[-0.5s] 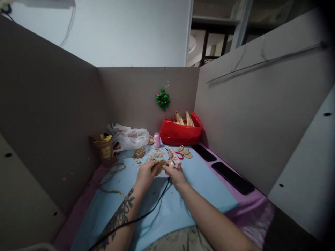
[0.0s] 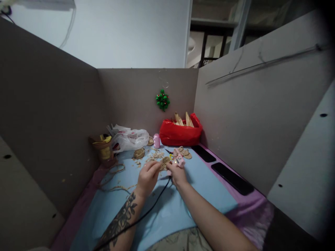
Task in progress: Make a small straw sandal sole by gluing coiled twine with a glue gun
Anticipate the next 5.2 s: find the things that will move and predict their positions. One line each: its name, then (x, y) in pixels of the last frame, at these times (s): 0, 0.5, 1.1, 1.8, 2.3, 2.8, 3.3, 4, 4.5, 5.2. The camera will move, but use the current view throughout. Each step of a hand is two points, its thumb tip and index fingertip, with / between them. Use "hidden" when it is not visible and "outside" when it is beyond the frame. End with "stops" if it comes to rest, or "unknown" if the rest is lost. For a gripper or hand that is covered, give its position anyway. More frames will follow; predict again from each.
pink corded glue gun: (179, 161) (184, 160) (179, 159) (178, 160) (178, 160) (178, 161) (167, 166) stops
coiled straw sole with twine tail: (165, 163) (167, 161) (157, 157) (160, 159) (163, 163) (154, 159) stops
left hand: (159, 167)/(162, 164) (163, 173)/(162, 175) (152, 160)/(152, 159) (156, 162)/(152, 163) (160, 166)/(157, 165) (151, 162)/(148, 162) (149, 160)/(146, 161) stops

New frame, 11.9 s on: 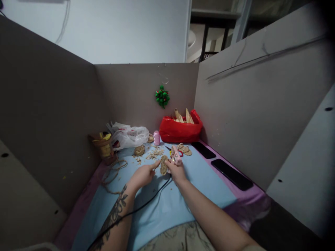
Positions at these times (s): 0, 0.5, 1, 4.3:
left hand: (152, 173)/(159, 161) (153, 174)/(160, 163) (153, 173)/(159, 163) (156, 172)/(161, 169)

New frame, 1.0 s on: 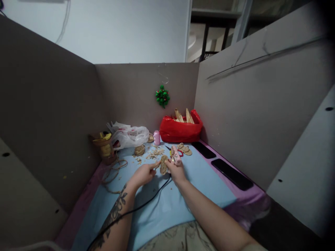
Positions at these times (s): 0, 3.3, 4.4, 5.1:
left hand: (153, 173)/(160, 162) (156, 172)/(161, 169) (161, 171)/(163, 164) (160, 170)/(162, 162)

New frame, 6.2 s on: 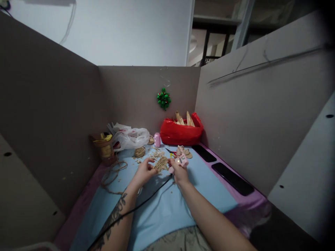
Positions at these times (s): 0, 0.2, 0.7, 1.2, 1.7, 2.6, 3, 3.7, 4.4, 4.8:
pink corded glue gun: (182, 159) (182, 158) (172, 148) (171, 146) (179, 145) (179, 139) (176, 136) (173, 131) (166, 134) (167, 135)
coiled straw sole with twine tail: (161, 165) (162, 165) (159, 160) (160, 153) (165, 150) (164, 142) (154, 138) (152, 136) (157, 144) (159, 144)
left hand: (157, 171)/(155, 164) (157, 171)/(155, 164) (155, 166)/(153, 160) (155, 157)/(156, 152) (160, 159)/(159, 151) (164, 146)/(164, 150) (157, 137)/(155, 144) (152, 134)/(149, 139) (155, 143)/(154, 147) (158, 143)/(156, 146)
right hand: (171, 159)/(174, 158) (171, 157)/(174, 157) (161, 156)/(165, 151) (161, 151)/(165, 148) (169, 147)/(173, 145) (167, 138)/(171, 136) unknown

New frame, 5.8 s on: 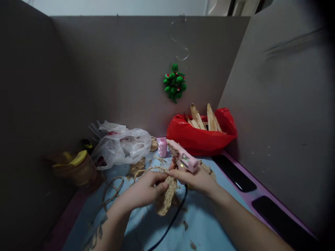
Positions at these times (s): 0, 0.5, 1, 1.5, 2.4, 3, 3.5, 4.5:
pink corded glue gun: (184, 158) (182, 159) (198, 152) (196, 153) (181, 169) (176, 173) (175, 173) (174, 175)
coiled straw sole with twine tail: (167, 195) (169, 186) (163, 171) (159, 166) (150, 154) (156, 157) (157, 158) (157, 159)
left hand: (171, 186)/(169, 195) (168, 183)/(172, 188) (163, 168)/(163, 160) (156, 159)/(150, 151) (147, 158)/(140, 155) (152, 163)/(148, 158) (153, 163)/(149, 157) (154, 165)/(150, 159)
right hand: (170, 172)/(171, 169) (173, 170)/(173, 164) (179, 157)/(181, 156) (182, 158)/(180, 154) (167, 173)/(166, 165) (165, 180)/(169, 183) (164, 179)/(167, 182) (163, 181)/(168, 185)

